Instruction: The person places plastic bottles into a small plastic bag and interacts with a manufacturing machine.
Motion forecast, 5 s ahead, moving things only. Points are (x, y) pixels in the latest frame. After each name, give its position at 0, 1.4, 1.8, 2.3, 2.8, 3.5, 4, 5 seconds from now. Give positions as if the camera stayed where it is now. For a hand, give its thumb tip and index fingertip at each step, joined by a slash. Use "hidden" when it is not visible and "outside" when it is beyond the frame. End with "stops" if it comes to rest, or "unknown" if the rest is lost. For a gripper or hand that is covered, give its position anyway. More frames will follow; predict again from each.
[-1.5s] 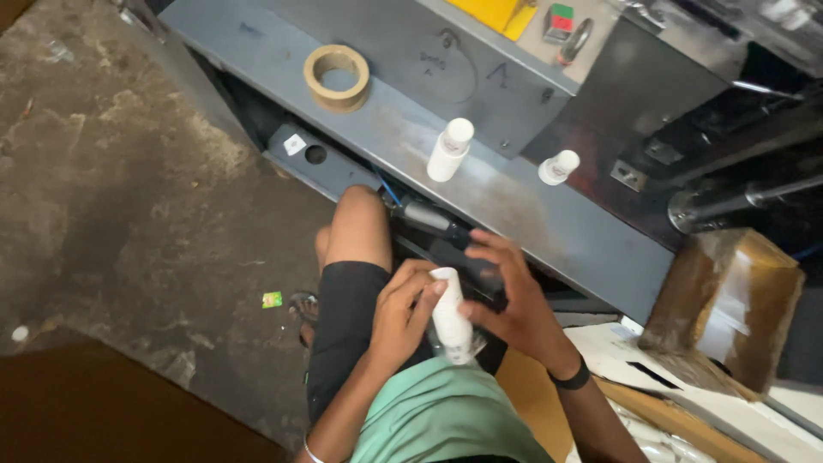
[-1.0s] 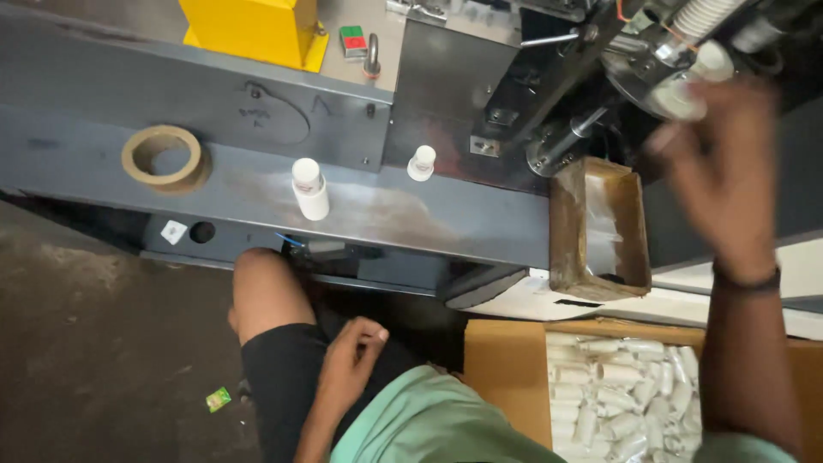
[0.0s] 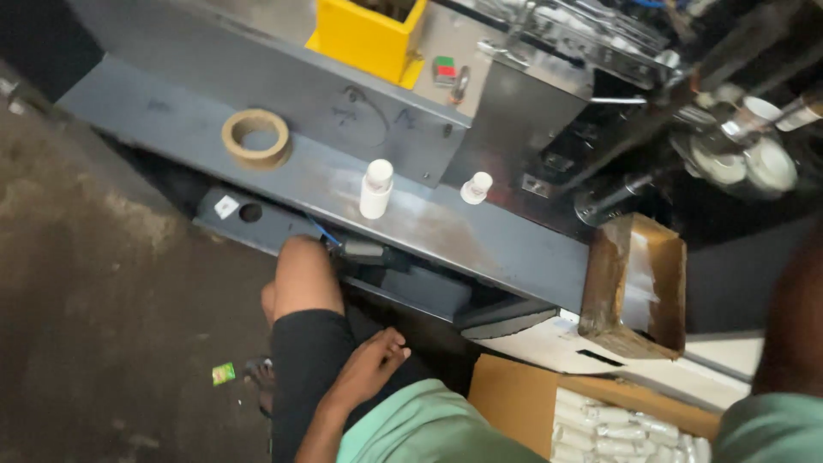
short stack of white paper cups: (477, 188) (411, 202) (408, 207) (409, 211) (408, 211) (414, 202) (408, 197) (408, 197)
left hand: (407, 352)/(401, 346) (413, 347)/(404, 344) (421, 344)/(411, 341) (440, 350)/(424, 333) (412, 331)/(409, 334) (442, 329)/(439, 332) (438, 325)/(436, 325) (413, 326)/(405, 320)
right hand: (689, 101)/(723, 23) (404, 227)/(420, 180) (406, 232)/(421, 183) (405, 238)/(421, 180) (410, 229)/(417, 181) (423, 222)/(427, 177) (474, 207)/(479, 158) (527, 105)/(557, 32)

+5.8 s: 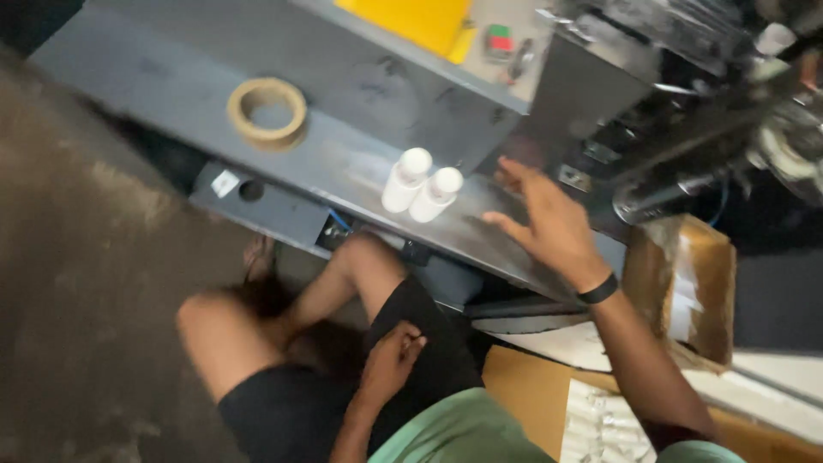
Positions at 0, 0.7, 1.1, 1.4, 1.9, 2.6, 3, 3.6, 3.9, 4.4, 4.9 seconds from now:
single white paper cup: hidden outside outside outside hidden hidden (575, 154) (519, 174) stops
left hand: (424, 340)/(415, 337) (371, 326)/(365, 332) (377, 326)/(372, 335) (378, 330)/(372, 334) (371, 324)/(367, 335) (369, 331)/(362, 336) (368, 330)/(363, 336) (363, 329)/(358, 338) (364, 330)/(363, 339) stops
right hand: (485, 221)/(507, 161) outside outside outside (804, 82)/outside (457, 199)/(470, 162) (556, 163)/(590, 148) (521, 45)/(527, 47) (525, 44)/(526, 50) (529, 53)/(522, 50) (529, 59)/(518, 48)

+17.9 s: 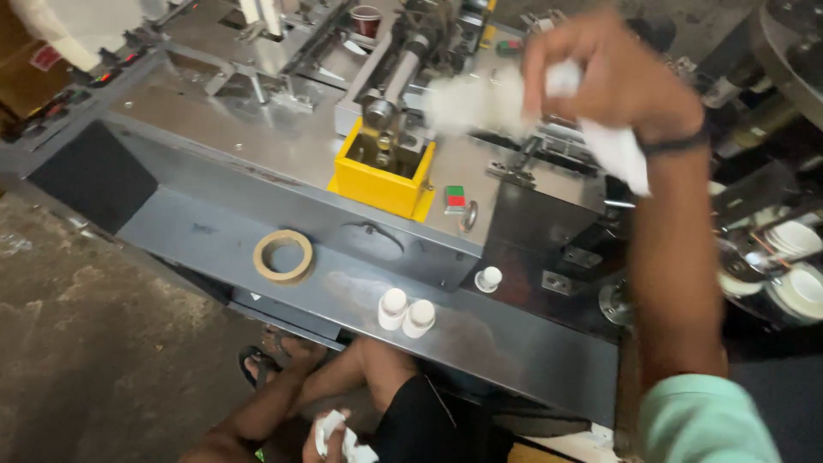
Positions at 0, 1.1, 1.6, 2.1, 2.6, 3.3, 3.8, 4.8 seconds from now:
crumpled wad of white paper scraps: hidden (400, 352) (301, 126) (295, 133) (288, 133) (285, 128) stops
loose white paper blanks: (534, 109) (438, 345) hidden hidden hidden hidden hidden hidden
right hand: (533, 110)/(538, 110) (469, 267)/(459, 251) (467, 205)/(463, 188) (469, 205)/(465, 195) (460, 211)/(458, 201) (460, 233)/(454, 201) (462, 235)/(451, 207) (459, 235)/(454, 214)

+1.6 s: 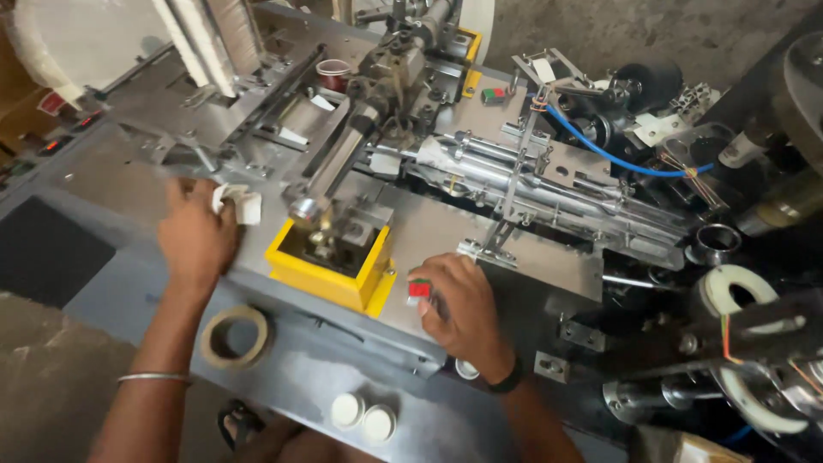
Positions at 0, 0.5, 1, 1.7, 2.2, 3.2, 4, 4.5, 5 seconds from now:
crumpled wad of white paper scraps: (237, 203) (238, 205) (228, 206) (223, 202) (221, 203) (225, 199) (229, 206) (224, 193) (222, 192)
left hand: (225, 201)/(215, 188) (235, 205)/(218, 191) (218, 207)/(206, 195) (215, 201)/(201, 190) (214, 207)/(198, 195) (218, 202)/(204, 192) (220, 204)/(203, 192) (217, 196)/(193, 181) (218, 197)/(192, 182)
right hand: (418, 307)/(417, 280) (421, 306)/(422, 284) (407, 317)/(414, 292) (410, 342)/(409, 293) (413, 341)/(408, 297) (411, 339)/(411, 306) (414, 330)/(412, 299) (456, 175)/(441, 170) (466, 170)/(443, 166)

